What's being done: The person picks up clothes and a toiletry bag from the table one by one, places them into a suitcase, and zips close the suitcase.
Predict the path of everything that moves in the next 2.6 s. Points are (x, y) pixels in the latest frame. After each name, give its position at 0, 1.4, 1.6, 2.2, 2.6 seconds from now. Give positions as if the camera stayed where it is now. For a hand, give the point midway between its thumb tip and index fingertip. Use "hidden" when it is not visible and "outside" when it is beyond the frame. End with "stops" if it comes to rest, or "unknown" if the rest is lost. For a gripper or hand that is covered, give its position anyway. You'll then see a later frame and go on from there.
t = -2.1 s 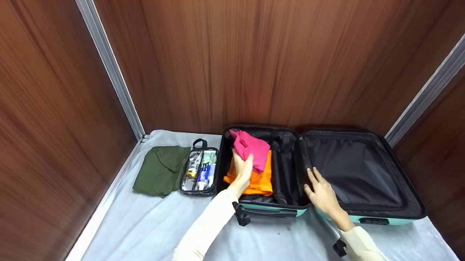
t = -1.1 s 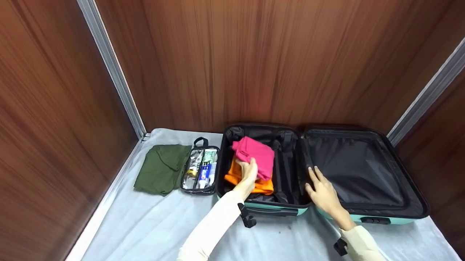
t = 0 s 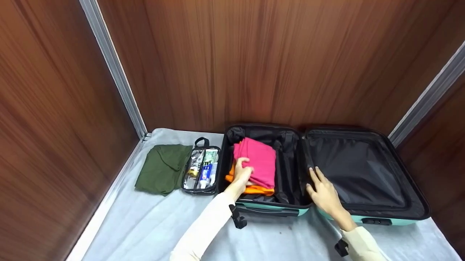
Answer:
left hand: (254, 164) (241, 163) (240, 161) (237, 158) (234, 155)

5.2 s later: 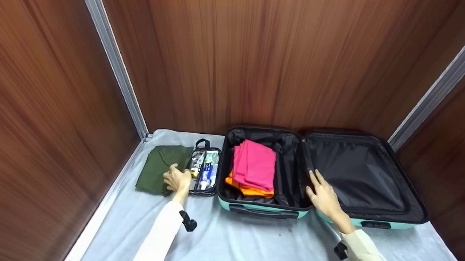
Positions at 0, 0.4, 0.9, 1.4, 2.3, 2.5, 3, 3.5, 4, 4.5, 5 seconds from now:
folded dark green garment: (163, 168) (163, 168) (163, 168) (163, 168) (165, 167) (166, 167) (167, 165) (167, 166) (166, 165) (168, 160) (168, 157)
left hand: (184, 166) (174, 171) (165, 175) (158, 179) (160, 175) (160, 172) (159, 169) (159, 171) (160, 171) (159, 163) (161, 159)

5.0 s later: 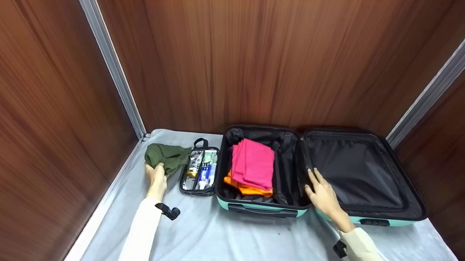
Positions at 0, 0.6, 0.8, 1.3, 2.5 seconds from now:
folded dark green garment: (166, 157) (164, 155) (163, 154) (164, 148) (183, 133)
left hand: (159, 159) (157, 153) (157, 151) (156, 144) (175, 128)

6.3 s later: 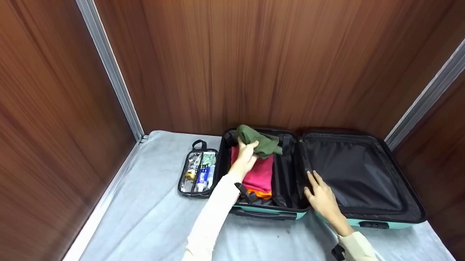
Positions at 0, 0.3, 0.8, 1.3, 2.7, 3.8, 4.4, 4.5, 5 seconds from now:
folded dark green garment: (259, 142) (255, 150) (251, 158) (250, 161) stops
left hand: (253, 135) (248, 147) (242, 163) (243, 164) (266, 161) (267, 171) (263, 163) (261, 162) (251, 156)

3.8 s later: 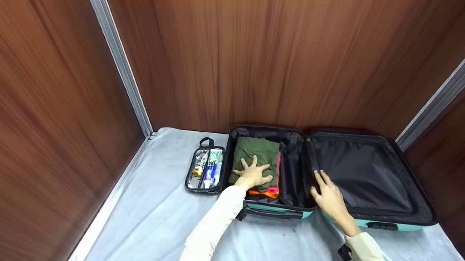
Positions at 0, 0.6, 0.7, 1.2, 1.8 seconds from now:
left hand: (274, 169) (270, 162) (268, 160) (258, 155) (246, 149)

